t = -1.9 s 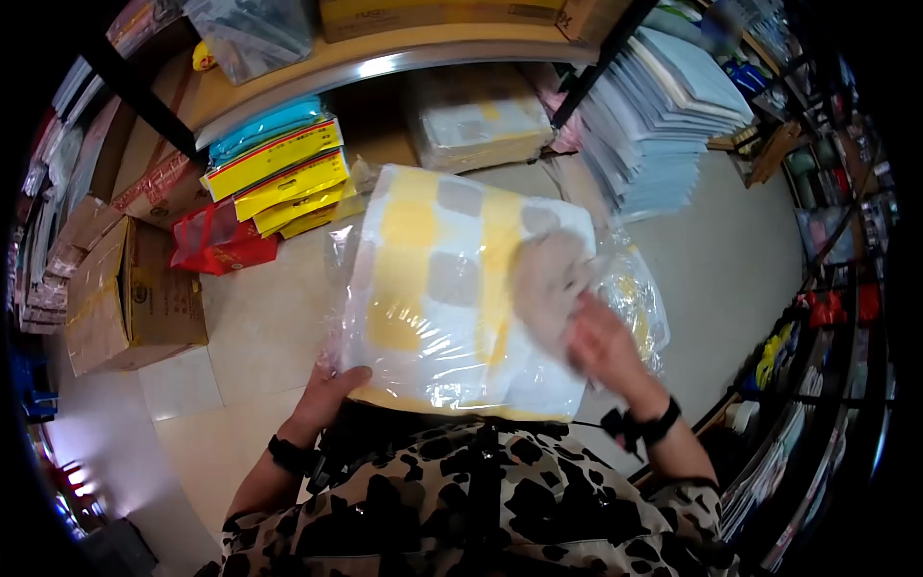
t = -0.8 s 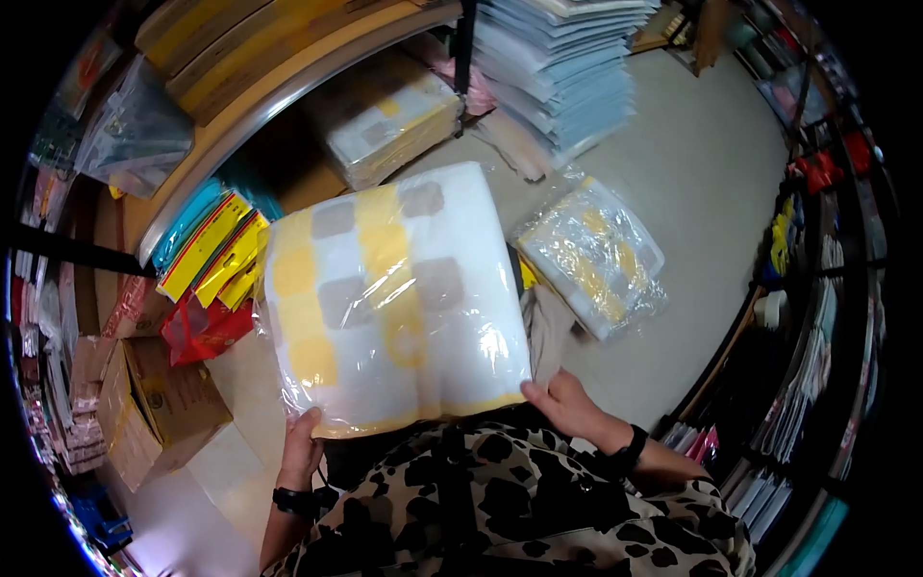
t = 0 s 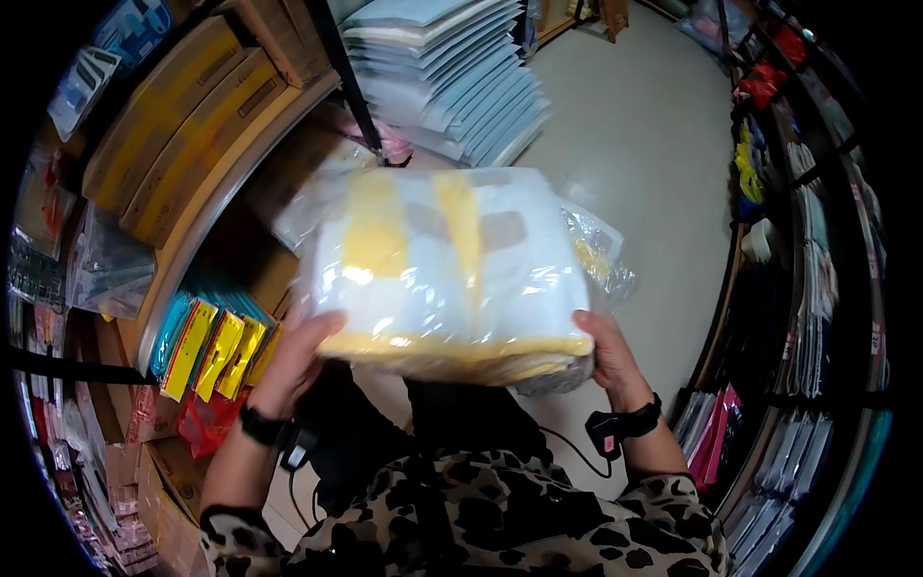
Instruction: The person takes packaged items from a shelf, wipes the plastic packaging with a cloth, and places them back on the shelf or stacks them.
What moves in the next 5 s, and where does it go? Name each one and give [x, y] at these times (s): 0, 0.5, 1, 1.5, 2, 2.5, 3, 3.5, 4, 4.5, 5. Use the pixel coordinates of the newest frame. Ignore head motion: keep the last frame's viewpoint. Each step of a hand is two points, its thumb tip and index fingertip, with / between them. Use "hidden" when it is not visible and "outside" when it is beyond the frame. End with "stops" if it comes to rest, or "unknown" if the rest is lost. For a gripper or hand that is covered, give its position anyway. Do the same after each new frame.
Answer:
beige cleaning cloth: [555, 378] [581, 354] [591, 344] [578, 324] [566, 339] [597, 292] [310, 250] [265, 281] [259, 284] [266, 281] [267, 280]
plastic-wrapped yellow and grey checked towel: [450, 274] [574, 240] [561, 244] [548, 238] [534, 246] [529, 224] stops
plastic-wrapped yellow and grey checked towel: [303, 180] [303, 180] [303, 180] [303, 180] [303, 180] [303, 180] [303, 180] [303, 180] [314, 206] stops
left hand: [339, 315]/[341, 282] [519, 209]/[523, 200] [492, 237]/[475, 219] [472, 236]/[468, 236] [450, 247]/[452, 243] [394, 243]/[401, 240] [293, 246]/[317, 236] [260, 275]/[270, 271] [257, 280]/[268, 277] [264, 276]/[273, 272] [265, 276]/[275, 272]
right hand: [579, 312]/[557, 300] [649, 277]/[638, 273] [598, 314]/[600, 310] [576, 296]/[578, 291] [566, 311]/[572, 305] [617, 269]/[614, 262] [315, 289]/[308, 263] [332, 208]/[345, 217] [312, 197]/[315, 213] [315, 198]/[325, 213] [324, 207]/[328, 215]

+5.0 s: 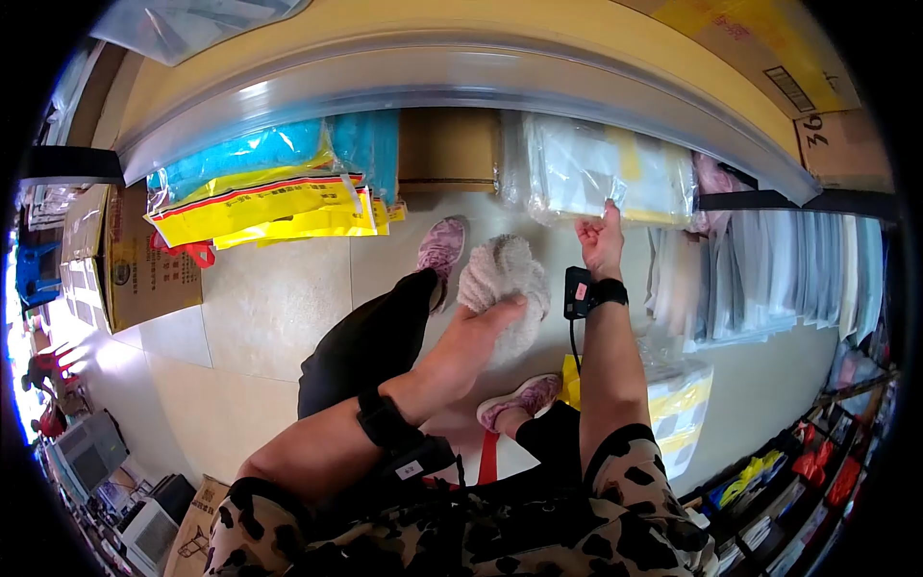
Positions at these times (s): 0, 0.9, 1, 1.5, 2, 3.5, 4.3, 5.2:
beige cleaning cloth: [505, 288] [507, 286] [507, 285] [490, 295] outside outside [684, 472] [357, 547]
plastic-wrapped yellow and grey checked towel: [603, 170] [601, 213] [601, 219] [671, 338] [623, 536] [548, 503] [524, 524] [526, 522]
left hand: [519, 300]/[523, 282] [517, 292]/[521, 270] [517, 292]/[521, 269] [498, 283]/[515, 268] outside outside [642, 509]/[661, 460] [373, 549]/[374, 506]
right hand: [611, 201]/[600, 206] [625, 264]/[609, 249] [624, 277]/[609, 264] [736, 405]/[725, 388] outside [590, 553]/[587, 532] [589, 558]/[591, 536] [604, 557]/[624, 521]

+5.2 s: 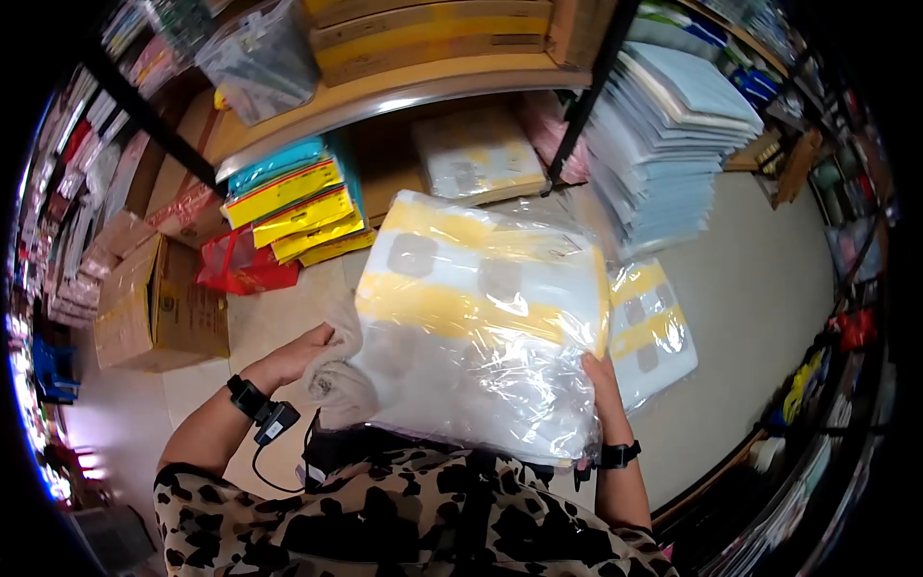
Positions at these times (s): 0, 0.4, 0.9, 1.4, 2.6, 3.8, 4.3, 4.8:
beige cleaning cloth: [340, 375] [335, 378] [331, 395] [333, 386] [290, 323] [476, 354] [463, 374] [538, 383]
plastic-wrapped yellow and grey checked towel: [480, 329] [474, 327] [466, 336] [478, 328] [481, 301] [467, 315] [493, 308] [472, 317]
left hand: [350, 348]/[354, 327] [347, 330]/[360, 320] [342, 350]/[354, 330] [350, 344]/[365, 316] [357, 329]/[370, 292] [469, 376]/[477, 317] [405, 318]/[395, 261] [399, 347]/[403, 306]
right hand: [585, 355]/[591, 329] [587, 357]/[610, 313] [585, 387]/[570, 354] [612, 369]/[580, 340] [620, 258]/[597, 260] [541, 344]/[560, 272] [514, 406]/[497, 378] [575, 371]/[583, 349]

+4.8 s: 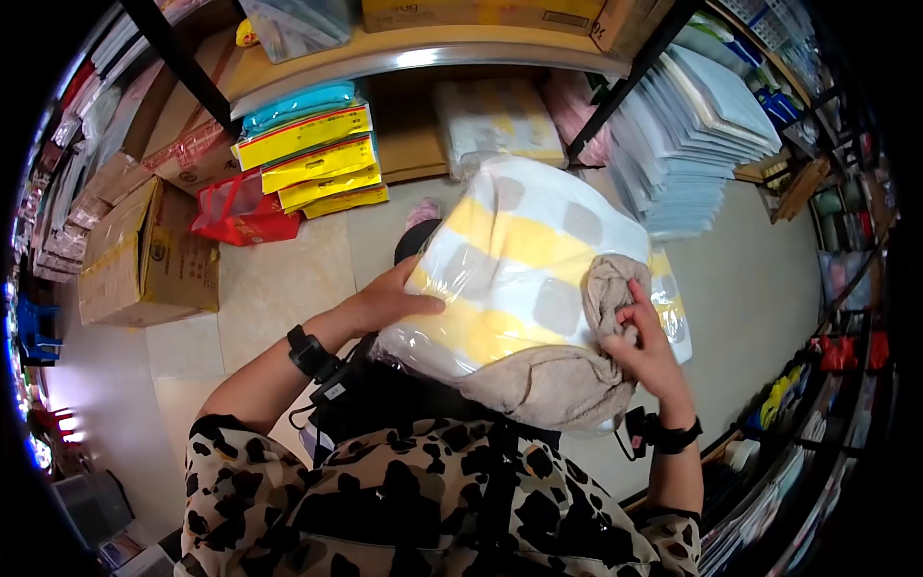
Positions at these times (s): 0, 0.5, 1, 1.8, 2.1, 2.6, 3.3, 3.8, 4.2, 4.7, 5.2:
beige cleaning cloth: [577, 353] [398, 307] [504, 274] [565, 362] [565, 391] [603, 347] [593, 440] [632, 432] [653, 423] [585, 413] [598, 431]
plastic-wrapped yellow and grey checked towel: [519, 281] [503, 274] [477, 276] [499, 291] [504, 293] [492, 297] [521, 297] [640, 304] [674, 312] [643, 319] [648, 316]
left hand: [444, 306]/[443, 263] [400, 349]/[398, 284] [390, 331]/[386, 268] [394, 338]/[394, 280] [395, 336]/[399, 282] [369, 333]/[375, 302] [402, 301]/[411, 293] [665, 274]/[658, 257] [683, 268]/[677, 271] [635, 274]/[634, 259] [621, 264]/[612, 248]
right hand: [614, 344]/[622, 323] [449, 330]/[412, 310] [484, 187]/[471, 174] [590, 389]/[599, 355] [629, 380]/[629, 363] [617, 275]/[615, 269] [631, 391]/[598, 382] [712, 405]/[690, 380] [672, 412]/[671, 404] [615, 402]/[615, 395] [619, 427]/[613, 422]

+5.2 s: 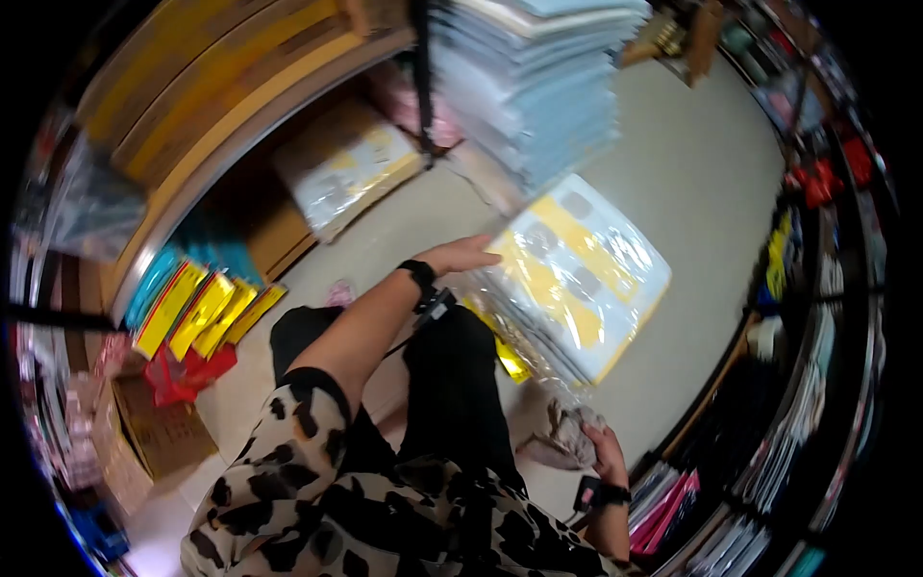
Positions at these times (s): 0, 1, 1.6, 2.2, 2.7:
beige cleaning cloth: [565, 436] [277, 275] [384, 210] [395, 204] [406, 220]
plastic-wrapped yellow and grey checked towel: [577, 281] [577, 254] stops
left hand: [500, 260]/[491, 239] [268, 253]/[307, 245] [302, 219]/[302, 229] [313, 205]/[318, 203] [296, 209]/[303, 211]
right hand: [586, 424]/[581, 417] [280, 271]/[282, 248] [403, 181]/[385, 190] [416, 175]/[402, 184] [422, 194]/[412, 200]

